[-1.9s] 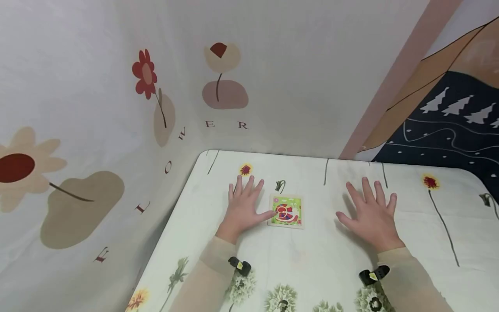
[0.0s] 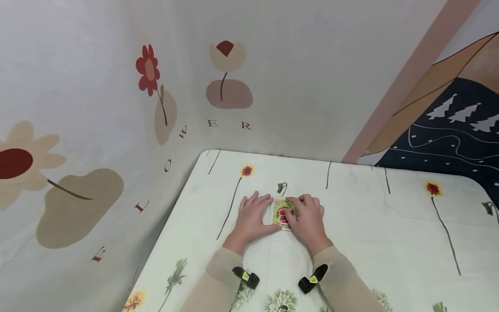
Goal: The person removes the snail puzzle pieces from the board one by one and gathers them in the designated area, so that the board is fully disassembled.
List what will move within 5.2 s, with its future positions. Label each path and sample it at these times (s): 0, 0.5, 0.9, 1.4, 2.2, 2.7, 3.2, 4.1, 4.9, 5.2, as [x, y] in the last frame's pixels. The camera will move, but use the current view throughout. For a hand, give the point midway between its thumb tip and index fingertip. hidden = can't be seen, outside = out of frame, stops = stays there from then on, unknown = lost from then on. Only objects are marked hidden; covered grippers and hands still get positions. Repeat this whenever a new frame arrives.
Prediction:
green corner puzzle piece with pink spot: [278, 205] [278, 205] [280, 204] [285, 205] [298, 208] [314, 206] [325, 209] stops
right hand: [279, 204] [275, 206] [275, 205] [274, 205] [283, 207] [305, 210] [316, 213] [315, 209] [284, 206] [283, 206]

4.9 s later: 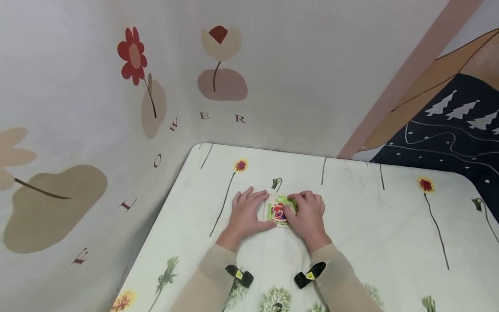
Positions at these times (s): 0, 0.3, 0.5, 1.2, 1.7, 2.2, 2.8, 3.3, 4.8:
green edge puzzle piece: [283, 200] [283, 201] [282, 201] [283, 202] [283, 201] [283, 203] [283, 202] [285, 202] [296, 202]

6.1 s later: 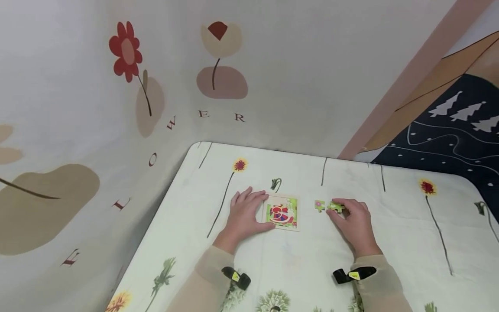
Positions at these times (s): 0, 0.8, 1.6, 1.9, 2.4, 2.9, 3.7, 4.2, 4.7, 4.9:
light green corner puzzle piece: [292, 203] [292, 203] [292, 203] [291, 203] [292, 204] [292, 204] [290, 203] [293, 201] [309, 201] [319, 204]
right hand: [324, 207] [325, 206] [284, 206] [283, 205] [284, 205] [284, 206] [281, 205] [285, 202] [301, 203] [313, 206]

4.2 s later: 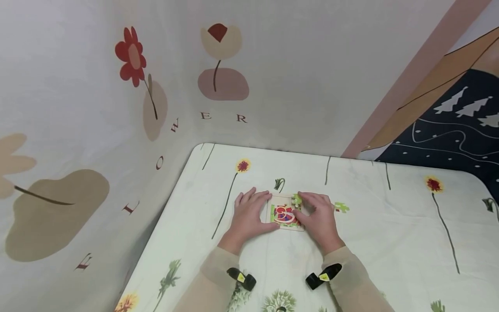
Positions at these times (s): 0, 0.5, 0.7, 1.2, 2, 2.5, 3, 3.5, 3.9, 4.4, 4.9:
light green corner puzzle piece: [297, 201] [313, 201] [323, 204] [351, 207] [356, 210] stops
right hand: [289, 203] [305, 203] [317, 205] [346, 209] [349, 211] [333, 210] [297, 207] [270, 208] stops

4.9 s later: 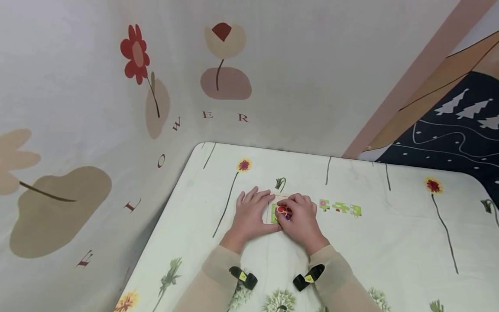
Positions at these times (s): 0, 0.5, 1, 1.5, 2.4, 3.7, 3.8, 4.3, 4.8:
red and green edge puzzle piece: [280, 210] [280, 209] [281, 208] [281, 208] [285, 207] [329, 215] stops
right hand: [271, 209] [270, 209] [270, 208] [270, 208] [275, 205] [321, 215] [321, 214] [308, 213] [282, 208]

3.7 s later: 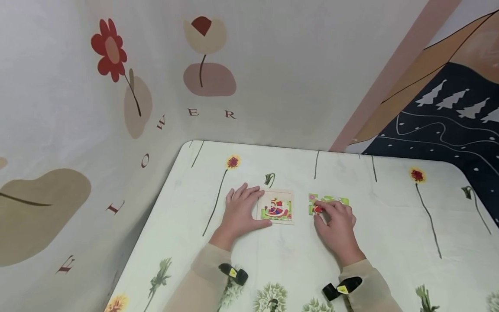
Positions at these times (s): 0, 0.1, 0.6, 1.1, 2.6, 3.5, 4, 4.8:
red snail-shell puzzle piece: [277, 205] [277, 205] [277, 205] [277, 205] [277, 204] [278, 205] [295, 204] [330, 209]
right hand: [310, 209] [309, 209] [296, 208] [270, 204] [270, 205] [268, 205] [288, 204] [326, 209]

